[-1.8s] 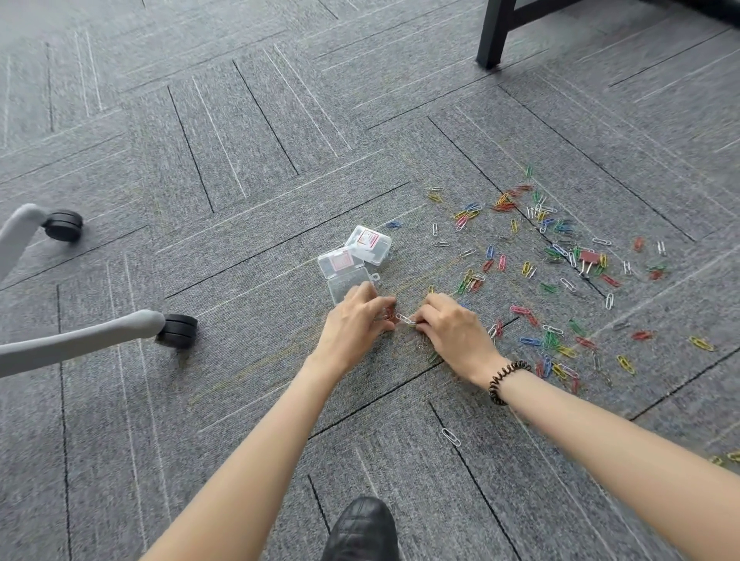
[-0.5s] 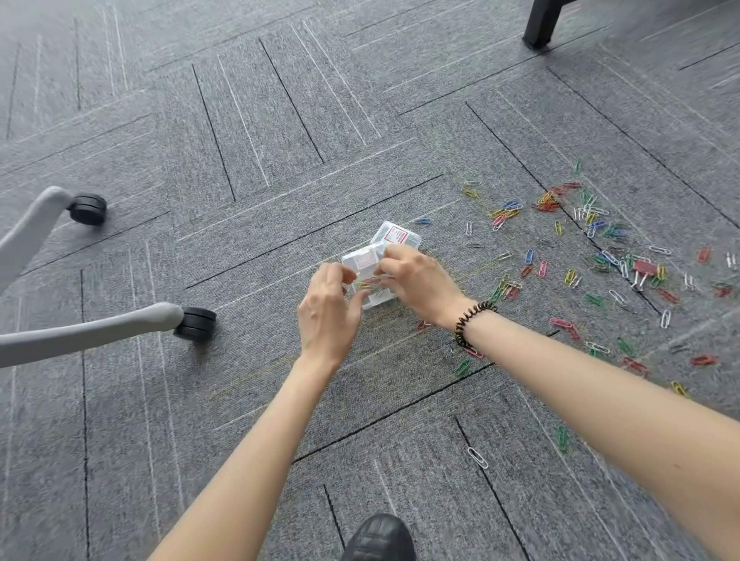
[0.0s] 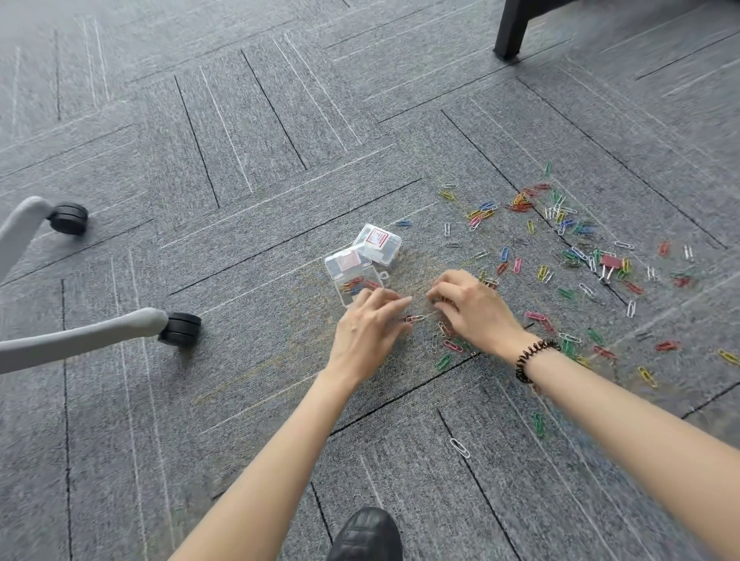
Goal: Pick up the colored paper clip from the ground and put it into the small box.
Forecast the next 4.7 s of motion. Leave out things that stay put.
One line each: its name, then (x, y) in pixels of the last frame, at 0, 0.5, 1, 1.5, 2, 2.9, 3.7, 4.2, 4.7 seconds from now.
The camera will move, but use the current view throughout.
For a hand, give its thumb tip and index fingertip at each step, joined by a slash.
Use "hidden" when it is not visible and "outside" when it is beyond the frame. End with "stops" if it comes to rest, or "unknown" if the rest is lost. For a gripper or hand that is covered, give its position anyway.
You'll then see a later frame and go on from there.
left hand: (407, 323)/(405, 299) (412, 325)/(408, 328) (422, 331)/(414, 319) (450, 361)/(448, 332) (449, 342)/(437, 337) (376, 290)/(372, 287) (369, 299)/(368, 294) (406, 333)/(395, 329) (420, 340)/(410, 334)
right hand: (436, 303)/(433, 299) (442, 355)/(443, 318) (460, 348)/(459, 343) (481, 325)/(482, 321) (478, 327)/(481, 323) (422, 294)/(423, 285) (402, 295)/(399, 293) (426, 358)/(442, 334) (432, 342)/(449, 337)

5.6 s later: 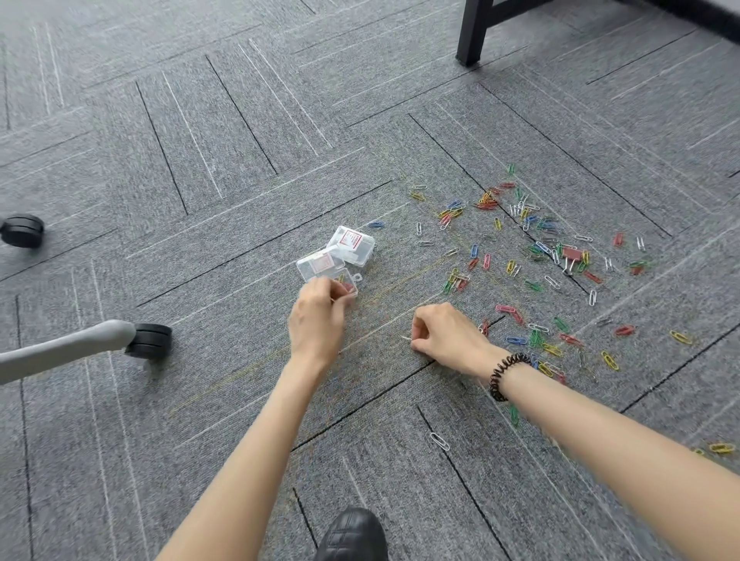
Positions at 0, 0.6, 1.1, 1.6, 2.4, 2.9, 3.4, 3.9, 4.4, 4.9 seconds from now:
open clear plastic box: (326, 272) (324, 278) (382, 272) (429, 266) stops
small bunch of colored paper clips: hidden hidden hidden hidden (482, 325) (499, 333) (493, 337) (502, 353) (453, 290) (419, 276)
left hand: (348, 295)/(344, 296) (332, 299)/(311, 287) (376, 296)/(366, 286) (424, 297)/(420, 285) (491, 342)/(478, 288) (478, 336)/(482, 336) (502, 353)/(501, 318) (502, 353)/(509, 347) (457, 294)/(462, 285) (428, 275)/(429, 262)
right hand: (415, 342)/(417, 340) (344, 279)/(346, 277) (458, 273)/(440, 268) (490, 318)/(473, 316) (520, 339)/(510, 317) (514, 360)/(520, 333) (522, 376)/(560, 347) (533, 377)/(534, 368) (511, 323)/(509, 317) (456, 272)/(455, 266)

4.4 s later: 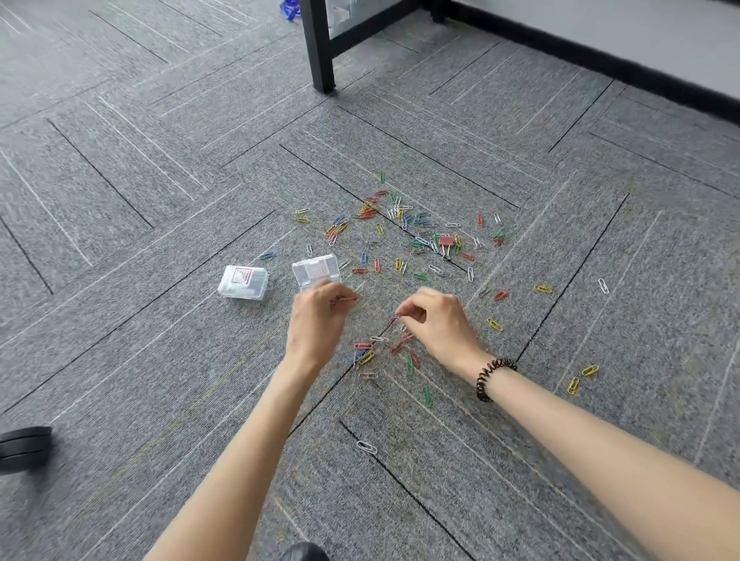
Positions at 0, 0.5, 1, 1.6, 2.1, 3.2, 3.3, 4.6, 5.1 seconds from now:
red paper clip: hidden hidden hidden (398, 348) (404, 348) (413, 352) (414, 350) (393, 326) (372, 318)
small bunch of colored paper clips: (345, 301) (313, 295) hidden hidden hidden hidden hidden hidden hidden
left hand: (349, 303)/(352, 294) (321, 293)/(319, 280) (314, 316)/(309, 308) (385, 368)/(385, 338) (386, 354)/(380, 343) (395, 340)/(390, 334) (394, 342)/(391, 331) (373, 348)/(372, 343) (331, 320)/(332, 315)
right hand: (403, 316)/(401, 311) (345, 283)/(343, 278) (338, 295)/(328, 285) (395, 362)/(405, 339) (408, 353)/(411, 338) (420, 355)/(423, 349) (420, 355)/(424, 348) (404, 327)/(403, 325) (384, 315)/(384, 314)

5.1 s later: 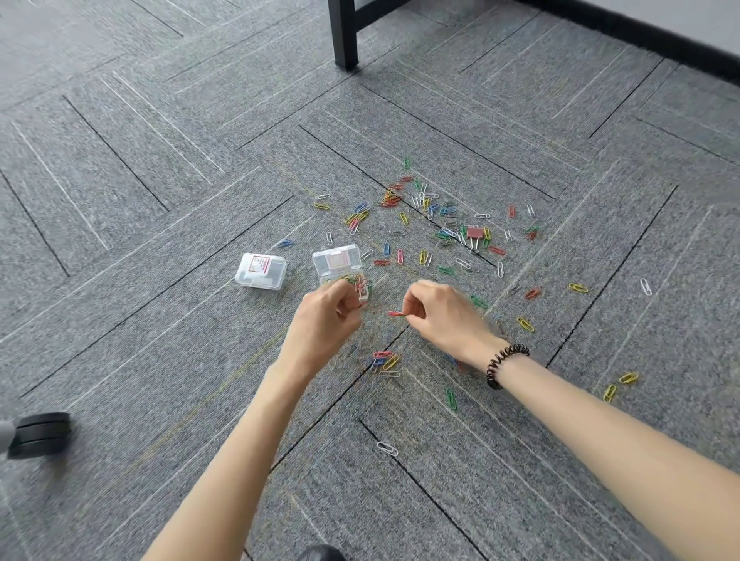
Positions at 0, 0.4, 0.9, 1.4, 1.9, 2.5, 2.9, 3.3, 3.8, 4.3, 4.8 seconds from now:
red paper clip: (395, 313) (376, 287) hidden hidden hidden hidden hidden hidden hidden hidden hidden
small bunch of yellow paper clips: (391, 363) (391, 363) (391, 363) (395, 364) (400, 353) (407, 341) (458, 359) hidden hidden hidden hidden
left hand: (353, 314)/(354, 310) (340, 286)/(341, 284) (333, 326)/(330, 316) (390, 384)/(387, 354) (370, 376)/(364, 370) (371, 366)/(367, 362) (395, 389)/(399, 400) (406, 456)/(398, 434) (420, 383)/(409, 396) (453, 351)/(453, 356) (458, 355)/(452, 345)
right hand: (408, 311)/(409, 310) (388, 285)/(388, 282) (356, 288)/(350, 282) (391, 382)/(398, 353) (387, 370)/(392, 364) (413, 353)/(408, 347) (439, 355)/(440, 366) (440, 403)/(456, 407) (440, 377)/(441, 373) (493, 355)/(482, 354) (471, 365)/(479, 363)

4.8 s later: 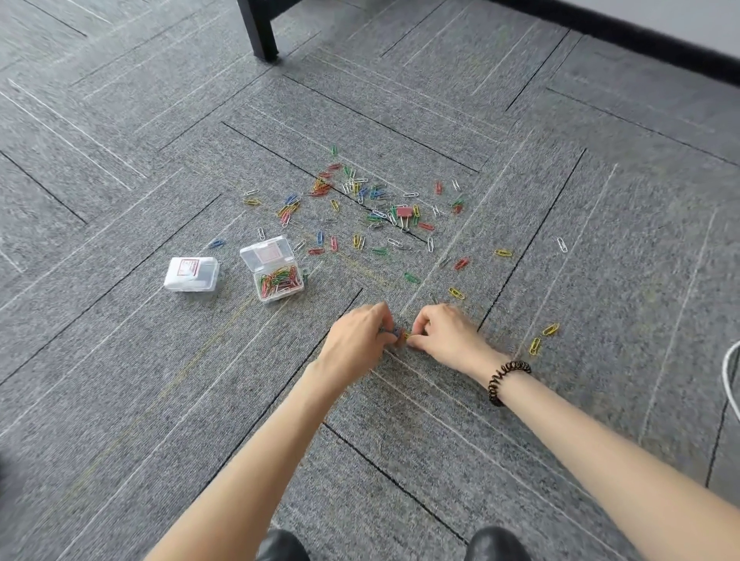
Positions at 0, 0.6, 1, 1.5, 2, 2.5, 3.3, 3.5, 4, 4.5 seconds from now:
open clear plastic box: (273, 268) (273, 268) (273, 268) (273, 268) (273, 268) (273, 268) (277, 267) (257, 266) (255, 265) (262, 268)
left hand: (394, 330)/(388, 322) (388, 315)/(392, 319) (412, 329)/(393, 327) (374, 297)/(363, 307) (285, 271)/(276, 273) (261, 279)/(254, 268) (267, 292)/(262, 292) (249, 297)/(248, 295) stops
right hand: (408, 339)/(415, 336) (465, 309)/(448, 305) (433, 301)/(447, 301) (414, 295)/(422, 298) (326, 272)/(333, 270) (271, 268)/(276, 262) (341, 252)/(331, 246) (320, 265)/(298, 249) (316, 279)/(308, 274) (323, 278)/(303, 276)

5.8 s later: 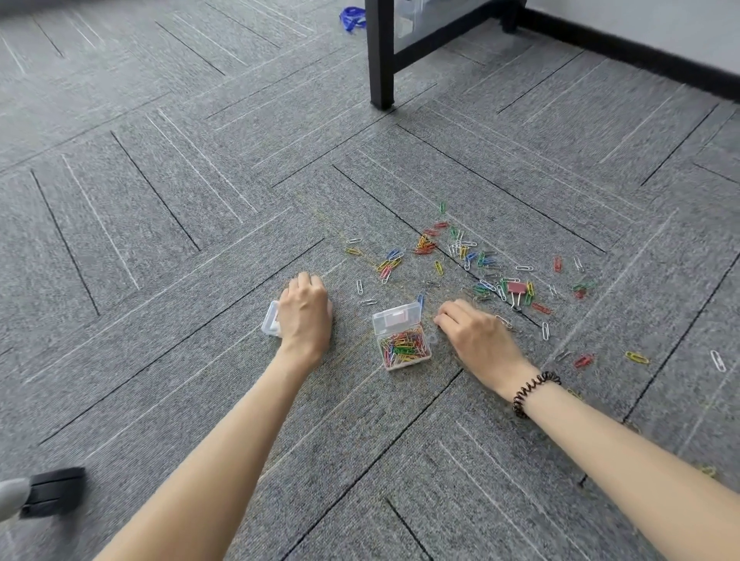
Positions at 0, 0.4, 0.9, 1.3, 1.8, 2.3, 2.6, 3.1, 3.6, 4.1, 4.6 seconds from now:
left hand: (317, 297)/(316, 296) (339, 292)/(337, 291) (371, 284)/(351, 280) (351, 274)/(352, 281) (372, 297)/(372, 293) (372, 293)/(369, 293) (358, 295)/(357, 294) (401, 342)/(402, 339) (387, 355)/(387, 346) (441, 365)/(440, 352) (485, 336)/(484, 300)
right hand: (458, 337)/(443, 328) (445, 312)/(445, 308) (424, 307)/(421, 299) (424, 303)/(426, 298) (423, 304)/(426, 303) (446, 309)/(432, 303) (415, 317)/(423, 318) (426, 314)/(431, 313) (404, 344)/(408, 334) (483, 351)/(480, 340) (542, 317)/(539, 299)

